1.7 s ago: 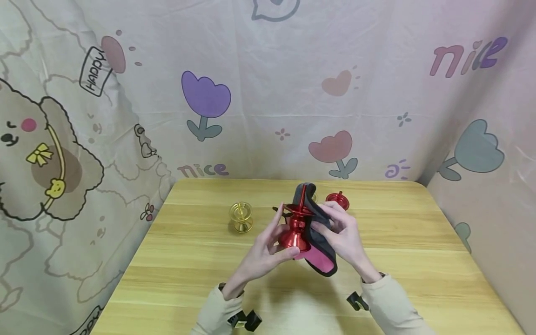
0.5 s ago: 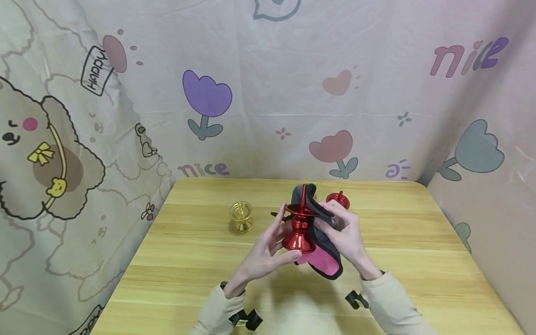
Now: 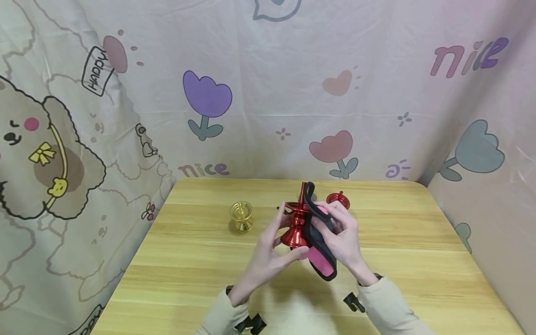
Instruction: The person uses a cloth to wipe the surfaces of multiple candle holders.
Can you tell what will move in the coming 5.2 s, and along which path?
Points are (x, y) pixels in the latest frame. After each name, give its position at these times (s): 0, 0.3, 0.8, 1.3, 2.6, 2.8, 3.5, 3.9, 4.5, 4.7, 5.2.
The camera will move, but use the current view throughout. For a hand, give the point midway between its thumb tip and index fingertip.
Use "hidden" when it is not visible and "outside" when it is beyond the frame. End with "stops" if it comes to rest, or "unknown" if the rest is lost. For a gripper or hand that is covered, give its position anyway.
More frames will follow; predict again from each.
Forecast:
pink and gray cloth: (319, 233) (319, 236) (319, 234) (320, 233) (320, 235) (315, 229) (317, 232) (315, 227) (316, 230) (311, 225) (317, 228)
right hand: (309, 214) (309, 216) (308, 215) (310, 214) (312, 214) (309, 216) (309, 223) (307, 228) (307, 224) (302, 228) (307, 222)

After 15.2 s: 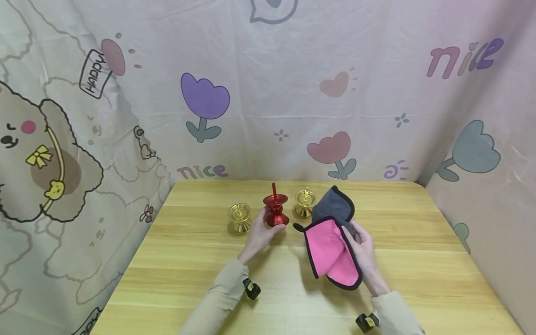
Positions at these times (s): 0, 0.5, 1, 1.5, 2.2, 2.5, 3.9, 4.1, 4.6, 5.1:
gold candle holder: (240, 218) (240, 218) (240, 218) (240, 218) (240, 218) (241, 218) (260, 223) (271, 228) (286, 237) (288, 239)
pink and gray cloth: (331, 239) (338, 242) (338, 242) (337, 241) (337, 240) (333, 241) (327, 238) (321, 233) (317, 232) (318, 236)
left hand: (276, 218) (276, 215) (274, 215) (271, 217) (259, 233) (236, 231) (256, 224) (261, 222) (277, 230) (280, 230)
right hand: (336, 226) (342, 230) (341, 231) (342, 230) (344, 228) (340, 230) (333, 228) (327, 222) (315, 221) (312, 226)

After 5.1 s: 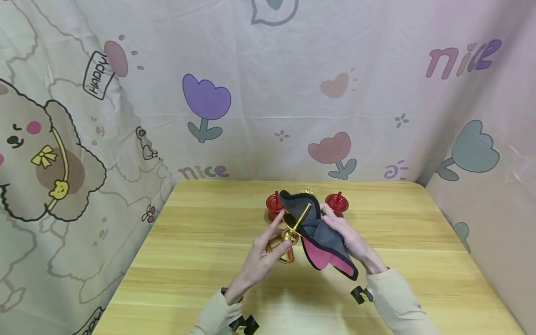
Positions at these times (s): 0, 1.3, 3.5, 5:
gold candle holder: (290, 237) (291, 248) hidden (298, 248)
pink and gray cloth: (319, 234) (318, 258) (315, 265) (322, 250)
left hand: (282, 229) (287, 237) (291, 246) (295, 254)
right hand: (313, 225) (303, 234) (309, 237) (318, 247)

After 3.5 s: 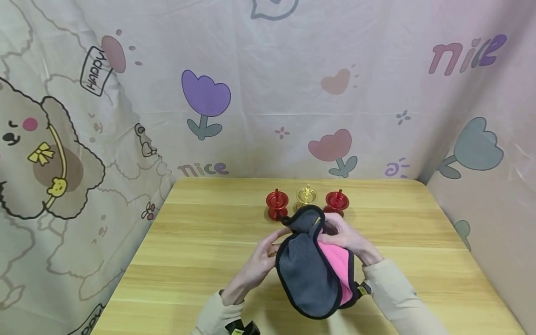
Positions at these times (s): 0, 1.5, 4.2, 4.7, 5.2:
gold candle holder: hidden (298, 246) (299, 251) (294, 249) (289, 253)
pink and gray cloth: (315, 263) (322, 249) (326, 242) (323, 234) (317, 241)
left hand: (291, 244) (295, 253) stops
right hand: (309, 236) (319, 245) (309, 227) (313, 215) (312, 230)

